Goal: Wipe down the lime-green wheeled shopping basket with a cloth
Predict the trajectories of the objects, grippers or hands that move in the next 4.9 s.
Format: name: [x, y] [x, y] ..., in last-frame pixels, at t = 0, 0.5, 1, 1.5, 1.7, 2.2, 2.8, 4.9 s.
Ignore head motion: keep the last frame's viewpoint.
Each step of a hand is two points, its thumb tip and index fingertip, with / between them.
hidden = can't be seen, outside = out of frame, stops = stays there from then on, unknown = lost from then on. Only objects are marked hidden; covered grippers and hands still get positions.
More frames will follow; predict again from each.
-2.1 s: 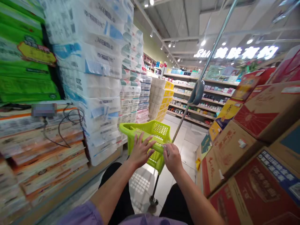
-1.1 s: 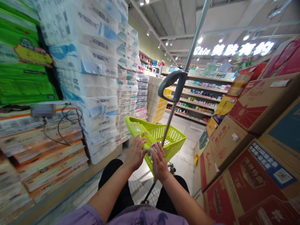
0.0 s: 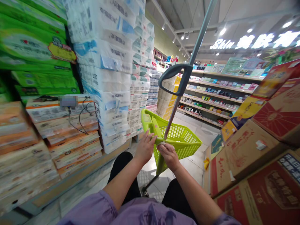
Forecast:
small grayish-white cloth: [162, 144] [159, 149] [157, 145] [161, 146] [167, 148] [196, 156] [183, 141] [170, 142]
left hand: [152, 144]/[157, 137] [152, 144]/[159, 138] [152, 145]/[158, 136] [151, 139]/[154, 131] [155, 140]/[157, 134] [167, 148]/[170, 139] [164, 145]/[165, 137] [169, 149]/[170, 139]
right hand: [160, 152]/[155, 148] [158, 155]/[153, 151] [160, 150]/[155, 143] [159, 145]/[159, 143] [167, 148]/[164, 147] [172, 145]/[172, 141] [184, 143]/[181, 134] unknown

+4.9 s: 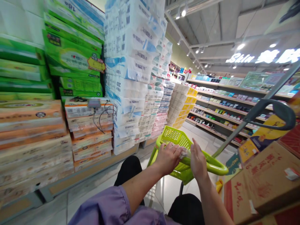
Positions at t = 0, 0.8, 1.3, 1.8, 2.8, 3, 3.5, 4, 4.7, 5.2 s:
lime-green wheeled shopping basket: [180, 152] [181, 153] [178, 153] [175, 151] [177, 144] stops
small grayish-white cloth: [182, 151] [179, 152] [165, 143] [155, 138] [172, 142] [170, 142] [170, 144] [188, 149] [192, 153] [184, 158]
left hand: [181, 159]/[182, 148] [175, 160]/[180, 152] [167, 153]/[171, 144] [159, 149]/[163, 140] [167, 152]/[174, 145] [165, 148]/[170, 139] [166, 148]/[164, 136] [173, 145]/[169, 144] [165, 141]/[164, 137] [185, 155]/[187, 149]

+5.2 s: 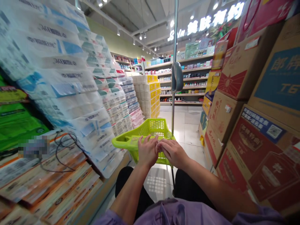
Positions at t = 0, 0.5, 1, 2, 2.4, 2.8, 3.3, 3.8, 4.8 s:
lime-green wheeled shopping basket: [149, 137] [151, 137] [159, 136] [166, 140] [166, 140] [164, 139] [164, 140] [163, 139] [160, 141]
small grayish-white cloth: [159, 145] [154, 150] [164, 131] [155, 143] [161, 143] [162, 144] [172, 141] [166, 136] [163, 148]
left hand: [159, 142]/[160, 136] [141, 140]/[145, 146] [146, 142]/[146, 143] [141, 141]/[142, 144] [143, 146]/[144, 137] [146, 148]/[149, 140] [147, 147]/[150, 140] [151, 148]/[151, 139] [148, 150]/[149, 140]
right hand: [164, 148]/[159, 145] [159, 152]/[150, 147] [165, 137]/[163, 129] [155, 147]/[152, 140] [161, 145]/[157, 140] [162, 146]/[157, 141] [172, 142]/[169, 141] [165, 141]/[161, 135] [162, 144]/[159, 139]

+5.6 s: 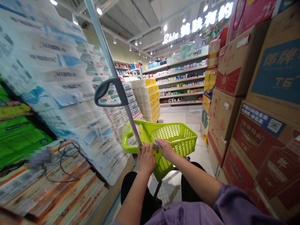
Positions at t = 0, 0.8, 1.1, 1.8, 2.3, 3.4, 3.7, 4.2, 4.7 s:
lime-green wheeled shopping basket: [161, 142] [161, 144] [160, 144] [160, 145] [157, 147] [157, 147] [157, 147] [159, 147] [164, 146]
small grayish-white cloth: [157, 146] [162, 146] [161, 146] [169, 147] [170, 150] [164, 154] [164, 137] [163, 149] [167, 148]
left hand: [153, 155]/[152, 145] [154, 157]/[152, 146] [153, 157]/[151, 146] [146, 156]/[147, 146] [149, 158]/[151, 147] [155, 160]/[154, 149] [157, 162]/[155, 149] [158, 162]/[159, 149] [161, 159]/[160, 147]
right hand: [161, 143]/[156, 136] [163, 150]/[157, 145] [159, 147]/[157, 146] [168, 147]/[168, 147] [172, 151]/[169, 150] [166, 151]/[164, 151] [166, 140]/[162, 136] [165, 151]/[163, 149] [171, 151]/[167, 147]

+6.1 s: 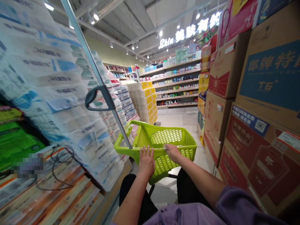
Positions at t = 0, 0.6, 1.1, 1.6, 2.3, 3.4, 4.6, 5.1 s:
small grayish-white cloth: [165, 148] [160, 144] [164, 148] [167, 148] [157, 149] [161, 148] [170, 142] [172, 147]
left hand: [155, 160]/[152, 148] [152, 154]/[152, 148] [152, 154]/[152, 148] [152, 154]/[152, 148] [151, 154]/[152, 148] stops
right hand: [166, 149]/[164, 147] [161, 145]/[159, 143] [165, 150]/[161, 147] [166, 149]/[165, 148] [159, 151]/[157, 147] [165, 151]/[160, 149] [169, 144]/[167, 142] [172, 146]/[170, 146]

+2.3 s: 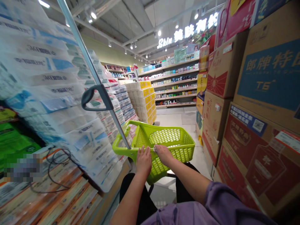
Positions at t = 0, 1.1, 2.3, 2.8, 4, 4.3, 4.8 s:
small grayish-white cloth: [156, 149] [161, 148] [169, 142] [171, 147] [165, 143] [165, 147] [159, 148]
right hand: [158, 150]/[156, 147] [164, 151]/[159, 149] [169, 143]/[166, 142] [171, 145]/[169, 145] [164, 144]/[163, 144] [164, 148]/[164, 149] [159, 152]/[157, 148]

